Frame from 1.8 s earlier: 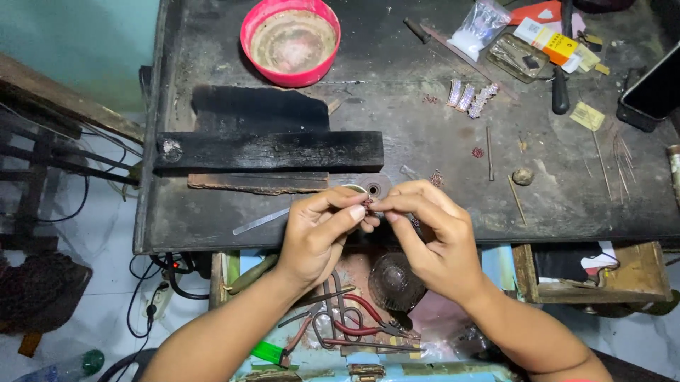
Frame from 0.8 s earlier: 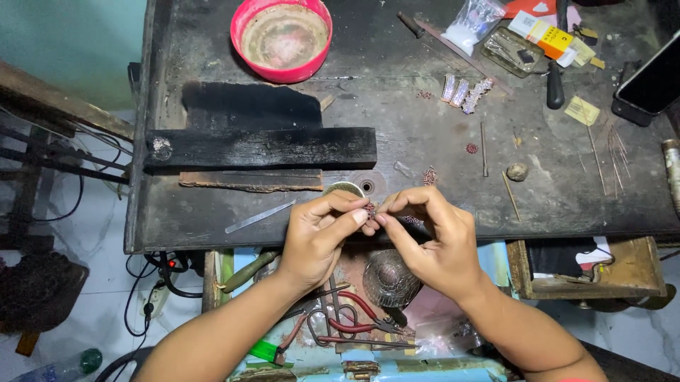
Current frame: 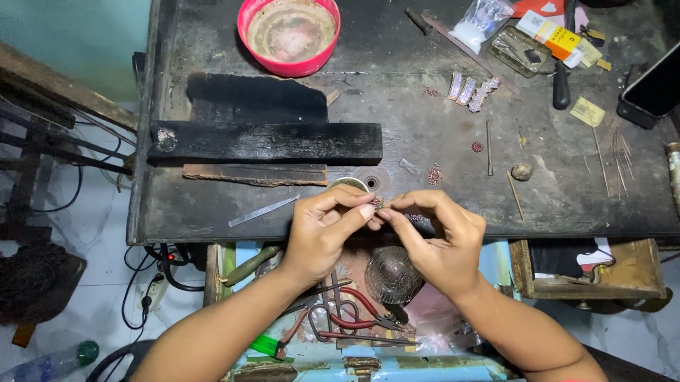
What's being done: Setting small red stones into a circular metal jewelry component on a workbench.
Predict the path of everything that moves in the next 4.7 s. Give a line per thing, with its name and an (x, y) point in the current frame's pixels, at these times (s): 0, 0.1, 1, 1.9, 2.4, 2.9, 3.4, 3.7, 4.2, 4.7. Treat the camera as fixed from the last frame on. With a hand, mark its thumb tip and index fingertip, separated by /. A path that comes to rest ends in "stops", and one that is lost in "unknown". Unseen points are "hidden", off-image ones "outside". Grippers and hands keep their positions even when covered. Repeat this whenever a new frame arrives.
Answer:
round metal jewelry piece with red stones: (377, 203) (378, 203) (374, 200) (374, 200) (373, 199) (373, 200) (376, 203) (376, 204) (380, 207) (408, 198)
left hand: (372, 210)/(373, 203) (372, 209)/(373, 201) (369, 205)/(370, 197) (369, 206)/(370, 199) (368, 207)/(369, 199) (366, 206)/(369, 196) (370, 209)/(372, 201) (371, 210)/(371, 203) (376, 214)/(376, 209) (394, 196)/(405, 188)
right hand: (391, 205)/(400, 208) (387, 206)/(392, 210) (383, 208)/(387, 209) (379, 207)/(383, 209) (379, 210)/(384, 207) (377, 210)/(381, 212) (376, 212)/(385, 217) (376, 213)/(384, 218) (379, 218)/(388, 223) (410, 193)/(418, 189)

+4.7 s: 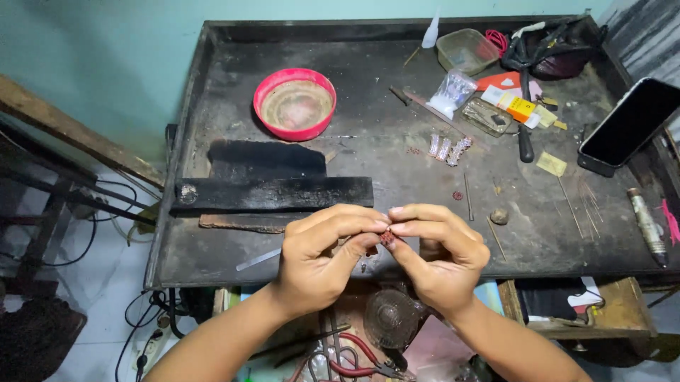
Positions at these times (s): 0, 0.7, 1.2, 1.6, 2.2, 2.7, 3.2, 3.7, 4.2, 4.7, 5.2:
round metal jewelry piece with red stones: (387, 238) (380, 256) (381, 261) (380, 262) (380, 263) (380, 262) (381, 256) (381, 250) (380, 243) (388, 234) (410, 204)
left hand: (373, 236)/(382, 229) (365, 261)/(367, 250) (367, 279)/(370, 260) (364, 278)/(368, 261) (362, 276)/(368, 262) (365, 275)/(368, 261) (366, 267)/(373, 259) (367, 259)/(370, 254) (370, 244)/(371, 237) (370, 235)/(369, 227) (370, 235)/(375, 230)
right hand: (390, 235)/(396, 231) (385, 264)/(396, 256) (387, 273)/(397, 260) (385, 273)/(394, 267) (384, 272)/(396, 273) (384, 270)/(396, 271) (380, 259)/(392, 263) (380, 254)/(394, 259) (377, 247)/(394, 248) (382, 234)/(406, 230) (410, 204)/(435, 196)

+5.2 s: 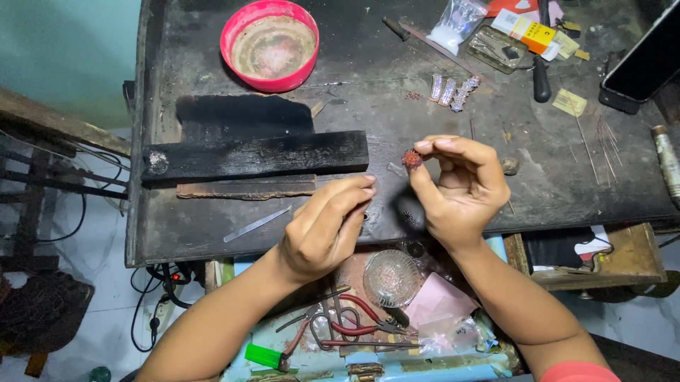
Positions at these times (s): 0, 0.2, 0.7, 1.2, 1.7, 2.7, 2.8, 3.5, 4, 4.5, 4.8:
round metal jewelry piece with red stones: (411, 159) (405, 163) (378, 190) (371, 192) (370, 190) (358, 167) (355, 164) (360, 170) (360, 164) (352, 168) (350, 167)
left hand: (366, 199)/(371, 193) (366, 197)/(371, 189) (358, 186)/(367, 171) (363, 195)/(366, 187) (367, 198)/(363, 190) (360, 173)/(349, 164) (357, 170)/(347, 161) (364, 177)/(350, 174) (361, 172)/(358, 159) (352, 172)/(350, 160) (349, 171)/(350, 160)
right hand: (411, 159)/(441, 148) (404, 162)/(436, 149) (378, 190)/(401, 174) (378, 195)/(397, 170) (375, 191)/(371, 181) (419, 149)/(433, 166) (435, 141)/(450, 168) (431, 194)/(430, 192) (430, 189)/(425, 186) (428, 182)/(424, 184) (427, 171)/(425, 171)

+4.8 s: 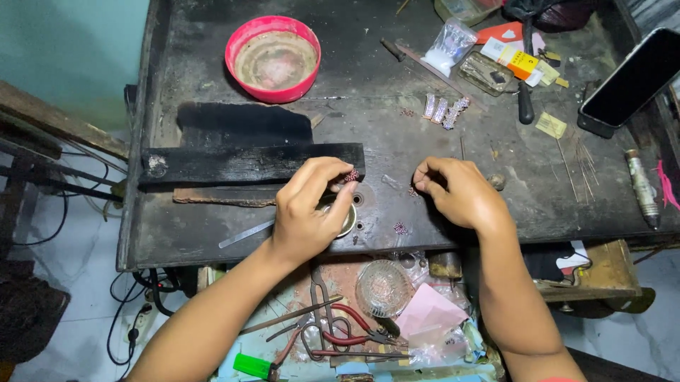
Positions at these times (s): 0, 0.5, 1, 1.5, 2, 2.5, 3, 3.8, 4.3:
round metal jewelry piece with red stones: (352, 176) (353, 176) (359, 179) (361, 180) (358, 178) (353, 179) (358, 186) (367, 192) (367, 192)
left hand: (350, 180)/(351, 169) (353, 180)/(356, 166) (359, 183)/(362, 172) (359, 183)/(363, 172) (360, 182)/(361, 171) (353, 181)/(358, 167) (360, 192)/(359, 179) (362, 201)/(364, 182) (362, 201)/(364, 183)
right hand: (421, 184)/(419, 184) (395, 169)/(391, 165) (398, 201)/(404, 184) (398, 201)/(406, 185) (399, 204)/(405, 187) (393, 205)/(400, 188) (392, 206)/(396, 204) (391, 197)/(388, 198) (386, 200)/(386, 199)

